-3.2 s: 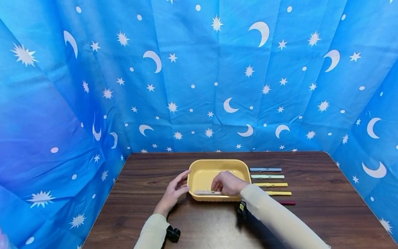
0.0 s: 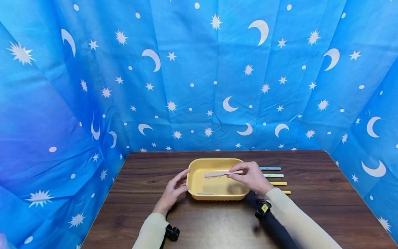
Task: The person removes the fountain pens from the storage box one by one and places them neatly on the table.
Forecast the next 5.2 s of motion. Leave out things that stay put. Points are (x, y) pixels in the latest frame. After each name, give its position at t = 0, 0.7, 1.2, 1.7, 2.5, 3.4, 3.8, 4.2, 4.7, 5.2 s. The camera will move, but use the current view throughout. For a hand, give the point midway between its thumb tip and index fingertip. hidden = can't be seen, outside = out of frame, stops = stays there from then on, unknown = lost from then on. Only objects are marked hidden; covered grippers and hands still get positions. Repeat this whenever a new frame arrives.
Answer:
pale pink fountain pen: (224, 174) (237, 180) (253, 190) (264, 203) (274, 218) (278, 214) (279, 210) stops
right hand: (220, 173) (237, 177) (256, 184) (268, 196) (276, 213) (276, 213) (277, 211) (278, 210) (278, 210) (276, 201)

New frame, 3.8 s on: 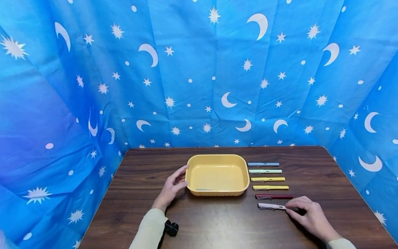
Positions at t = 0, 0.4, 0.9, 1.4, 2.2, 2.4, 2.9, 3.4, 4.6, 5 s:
pale pink fountain pen: (278, 207) (280, 206) (278, 208) (289, 209) stops
right hand: (275, 206) (276, 205) (276, 205) (274, 197) (251, 169) (244, 164) (219, 159) (207, 171) (206, 185) (210, 184)

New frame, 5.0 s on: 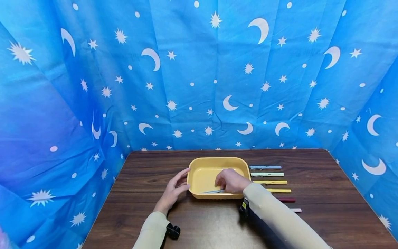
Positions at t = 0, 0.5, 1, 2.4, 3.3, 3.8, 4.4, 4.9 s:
light blue fountain pen: (216, 192) (218, 189) (219, 180) (239, 177) (264, 187) (275, 201) (284, 216) (287, 225)
right hand: (211, 186) (213, 187) (211, 180) (232, 177) (257, 188) (267, 200) (276, 215) (280, 221)

